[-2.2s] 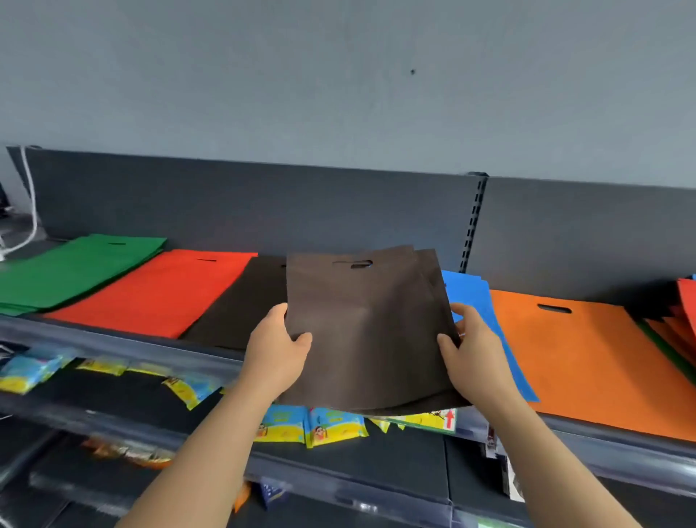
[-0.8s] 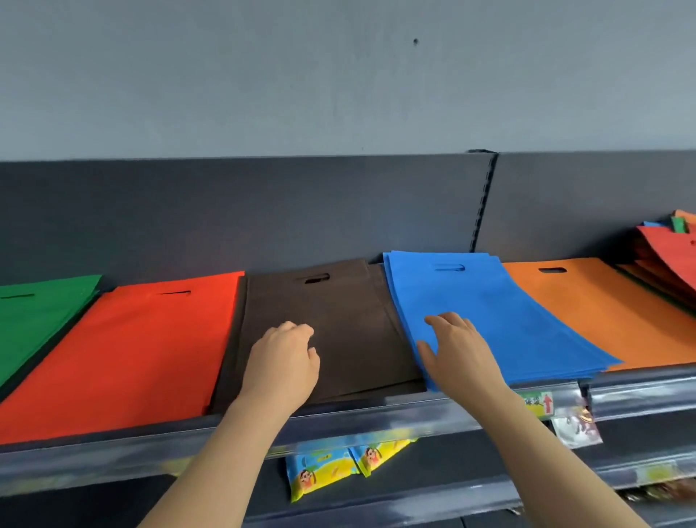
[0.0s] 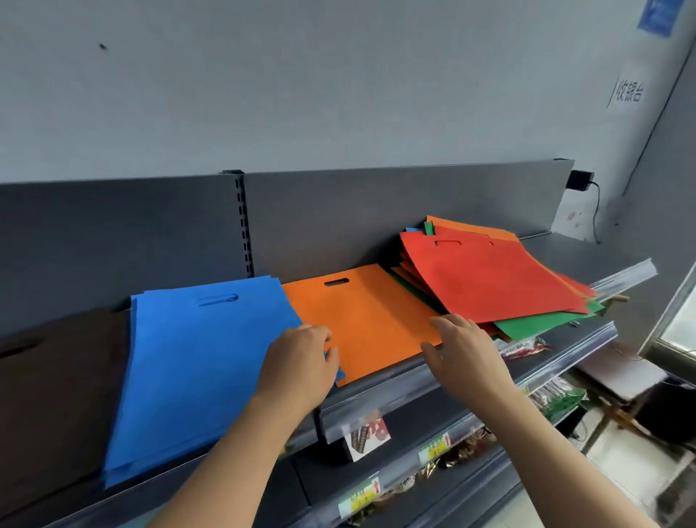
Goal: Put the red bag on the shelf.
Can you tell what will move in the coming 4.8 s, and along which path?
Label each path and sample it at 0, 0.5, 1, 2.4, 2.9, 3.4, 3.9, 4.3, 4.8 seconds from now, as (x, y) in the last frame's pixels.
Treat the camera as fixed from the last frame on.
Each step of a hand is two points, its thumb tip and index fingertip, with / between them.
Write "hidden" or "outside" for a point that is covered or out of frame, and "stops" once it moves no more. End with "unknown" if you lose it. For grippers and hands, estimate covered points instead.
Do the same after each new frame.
red bag: (489, 278) (489, 278) (480, 273) (485, 295) (397, 317) (197, 375) outside outside outside
left hand: (334, 337)/(331, 327) (429, 301)/(421, 297) (446, 273)/(414, 259) (444, 281)/(429, 250) (344, 264)/(349, 227) (65, 362)/(59, 306) outside outside outside
right hand: (425, 338)/(430, 323) (511, 302)/(516, 297) (509, 290)/(513, 291) (508, 277)/(515, 274) (426, 299)/(421, 315) (269, 332)/(291, 297) (43, 381)/(54, 320) outside outside

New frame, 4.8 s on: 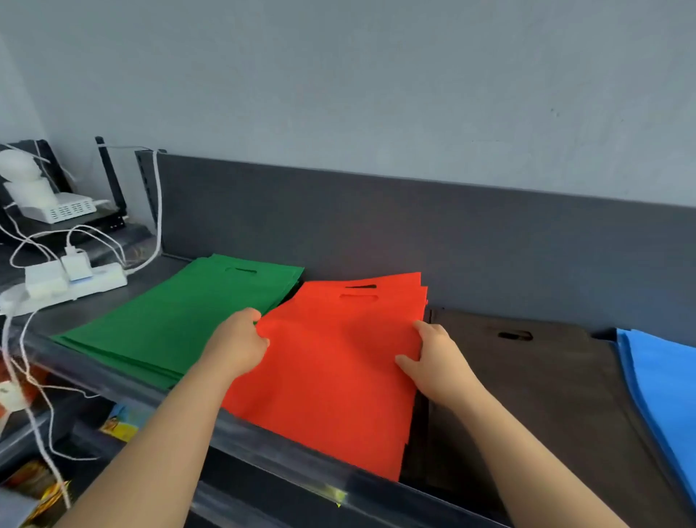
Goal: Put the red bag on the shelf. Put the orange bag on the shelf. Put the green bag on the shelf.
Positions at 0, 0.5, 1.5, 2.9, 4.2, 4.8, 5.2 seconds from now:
red bag: (335, 368) (452, 477) stops
left hand: (266, 341)/(259, 321) (303, 338)/(301, 319) outside outside outside outside outside
right hand: (397, 354)/(412, 323) (408, 357)/(417, 347) outside unknown

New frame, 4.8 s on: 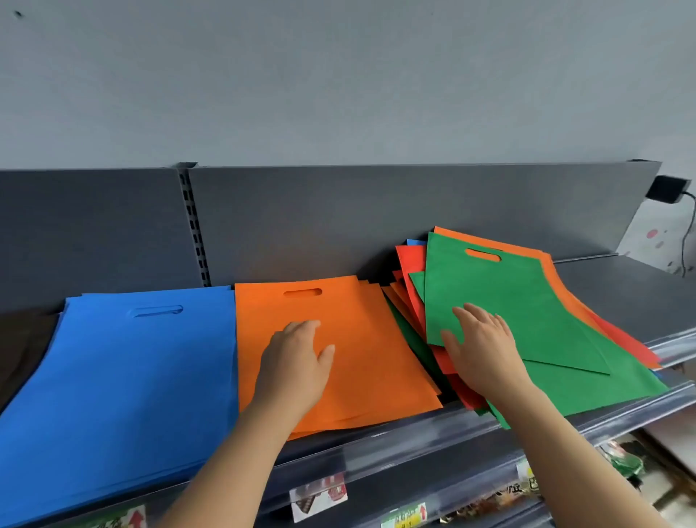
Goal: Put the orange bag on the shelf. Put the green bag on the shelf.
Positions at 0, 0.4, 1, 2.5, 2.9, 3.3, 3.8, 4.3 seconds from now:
green bag: (511, 316) (510, 313) (523, 342) (309, 359) outside outside outside outside
left hand: (329, 336)/(316, 312) (439, 329)/(412, 308) (462, 353)/(446, 354) (219, 389)/(187, 340) outside outside outside unknown
right hand: (446, 330)/(456, 308) (518, 349)/(508, 345) (598, 346)/(577, 342) (382, 334)/(369, 305) (132, 392)/(124, 351) outside outside outside

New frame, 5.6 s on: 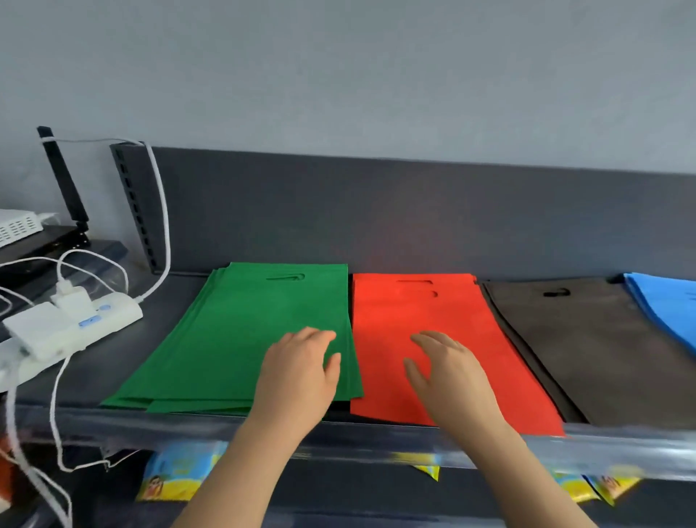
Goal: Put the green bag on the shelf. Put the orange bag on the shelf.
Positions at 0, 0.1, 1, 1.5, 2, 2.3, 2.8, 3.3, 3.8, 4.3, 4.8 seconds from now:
left hand: (341, 342)/(337, 315) (378, 349)/(374, 322) outside outside outside outside outside outside outside outside outside
right hand: (406, 360)/(412, 337) (438, 367)/(442, 341) outside outside outside outside outside outside outside outside outside

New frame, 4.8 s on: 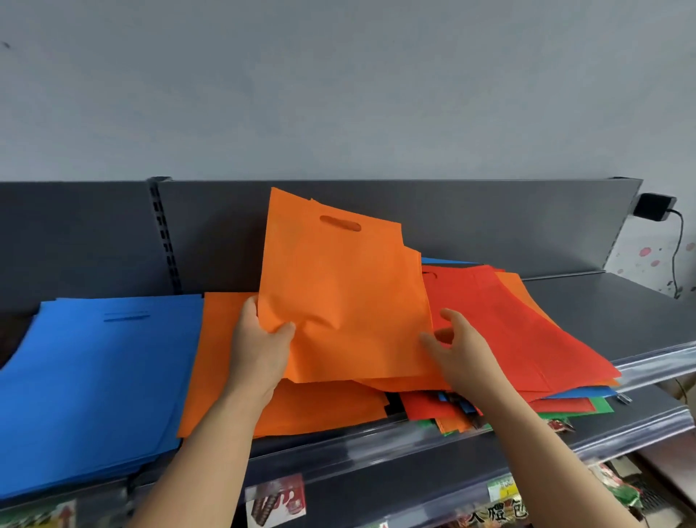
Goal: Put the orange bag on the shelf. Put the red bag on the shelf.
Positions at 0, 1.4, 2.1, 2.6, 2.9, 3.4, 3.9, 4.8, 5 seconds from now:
orange bag: (343, 299) (267, 364) stops
red bag: (500, 332) (500, 332) (458, 334) (457, 338) (448, 340) (419, 329) (275, 338) outside outside
left hand: (291, 317)/(280, 296) (327, 339)/(312, 317) (407, 343)/(403, 340) (424, 351)/(410, 341) (403, 351)/(395, 343) (381, 346)/(373, 329) (207, 377)/(200, 364) outside outside
right hand: (420, 330)/(439, 306) (428, 343)/(438, 326) (533, 348)/(547, 362) (526, 352)/(531, 356) (527, 354)/(537, 358) (495, 348)/(496, 318) (355, 349)/(349, 321) outside outside

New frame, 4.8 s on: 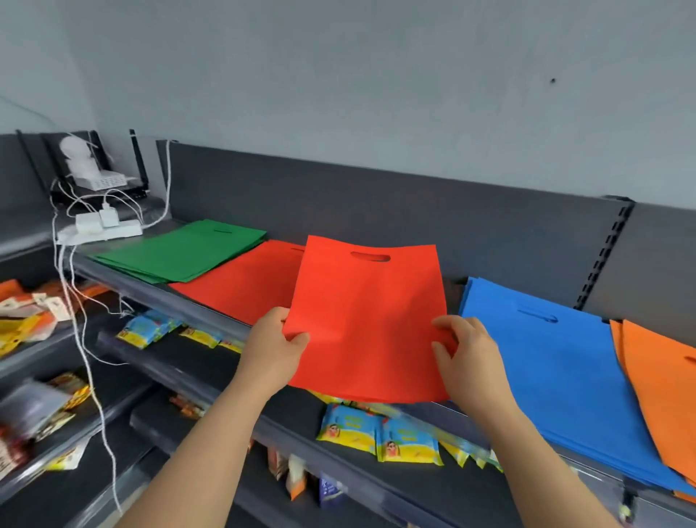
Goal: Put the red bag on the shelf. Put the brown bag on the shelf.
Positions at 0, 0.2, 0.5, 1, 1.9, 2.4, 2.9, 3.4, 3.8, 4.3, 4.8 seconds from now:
red bag: (368, 321) (335, 302) (299, 289) (284, 297) (282, 293) (282, 293) hidden hidden hidden hidden hidden
left hand: (306, 328)/(306, 318) (273, 303)/(275, 293) (235, 283)/(236, 273) (215, 269)/(215, 260) (280, 287)/(289, 278) (422, 346)/(434, 331) (589, 404)/(590, 383) outside outside outside outside
right hand: (440, 343)/(433, 320) (393, 315)/(387, 297) (338, 295)/(336, 279) (288, 292)/(300, 280) (323, 307)/(343, 297) (496, 399)/(524, 382) outside outside outside outside outside

